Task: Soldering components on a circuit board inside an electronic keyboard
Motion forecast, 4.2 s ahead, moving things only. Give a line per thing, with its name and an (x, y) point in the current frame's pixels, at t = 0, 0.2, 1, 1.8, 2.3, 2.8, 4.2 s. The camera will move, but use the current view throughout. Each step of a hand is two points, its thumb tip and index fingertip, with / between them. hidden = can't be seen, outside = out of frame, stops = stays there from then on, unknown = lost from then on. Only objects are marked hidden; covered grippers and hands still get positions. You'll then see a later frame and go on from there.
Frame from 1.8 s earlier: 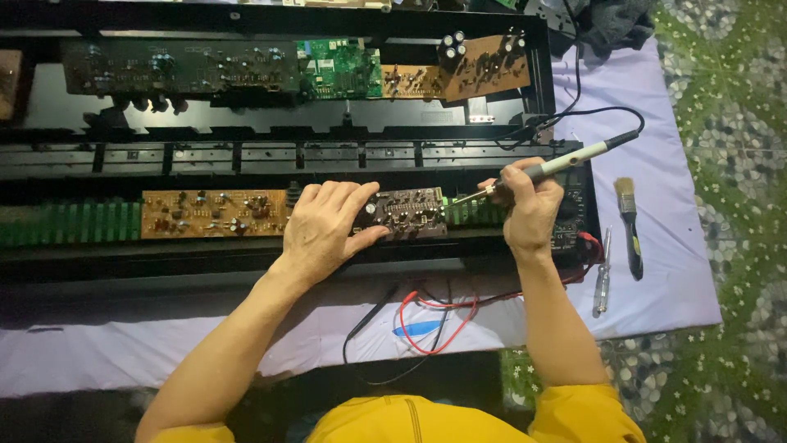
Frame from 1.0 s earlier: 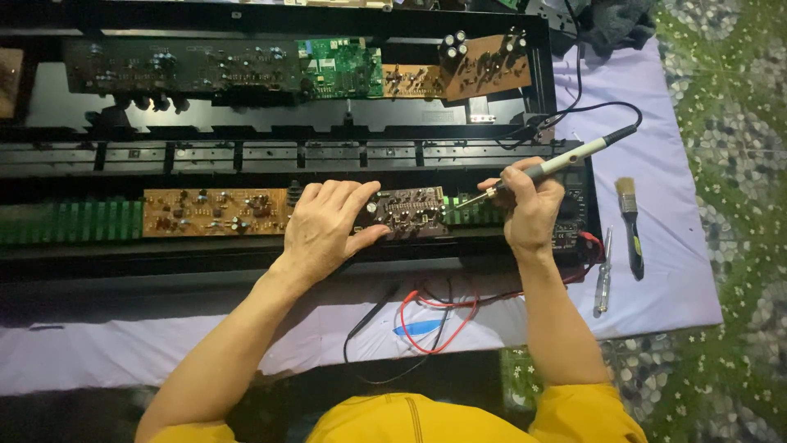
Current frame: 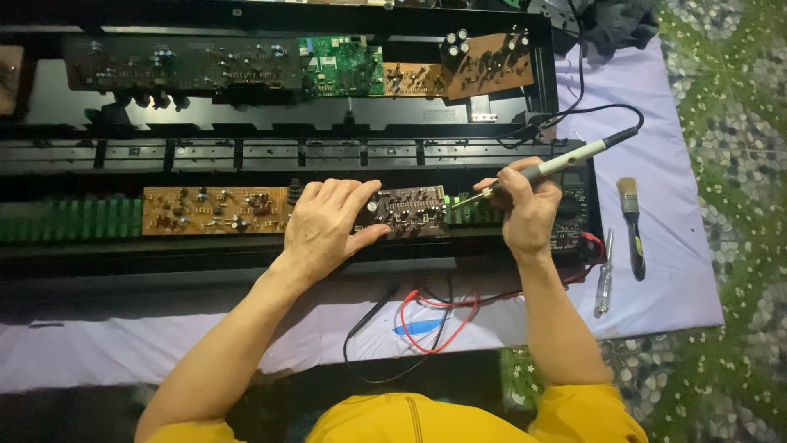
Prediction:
white and grey soldering iron: (547, 169) (529, 174) (519, 177) (503, 183) (503, 183) (504, 182) (510, 178)
right hand: (504, 167)/(503, 178) (484, 176)/(483, 184) (473, 183)/(471, 185) (458, 192)/(458, 187) (459, 196)/(458, 191) (461, 189)/(460, 184) (482, 178)/(473, 183)

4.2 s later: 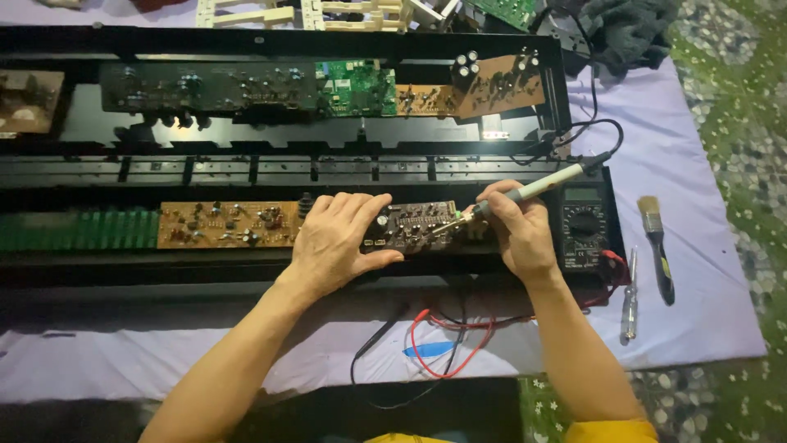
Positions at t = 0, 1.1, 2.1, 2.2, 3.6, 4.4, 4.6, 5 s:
right hand: (493, 192)/(484, 198) (486, 206)/(475, 210) (475, 206)/(467, 205) (478, 204)/(468, 204) (483, 196)/(477, 196) (485, 193)/(479, 194) (490, 188)/(484, 188) (496, 186)/(487, 190)

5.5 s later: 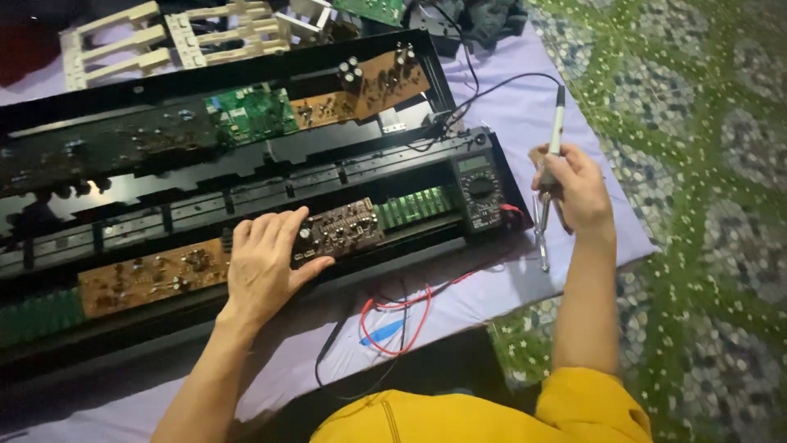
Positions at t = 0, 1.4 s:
white and grey soldering iron: (553, 150) (518, 163)
left hand: (331, 258)/(305, 208) (298, 243)/(287, 225)
right hand: (546, 158)/(543, 150) (546, 253)/(553, 237)

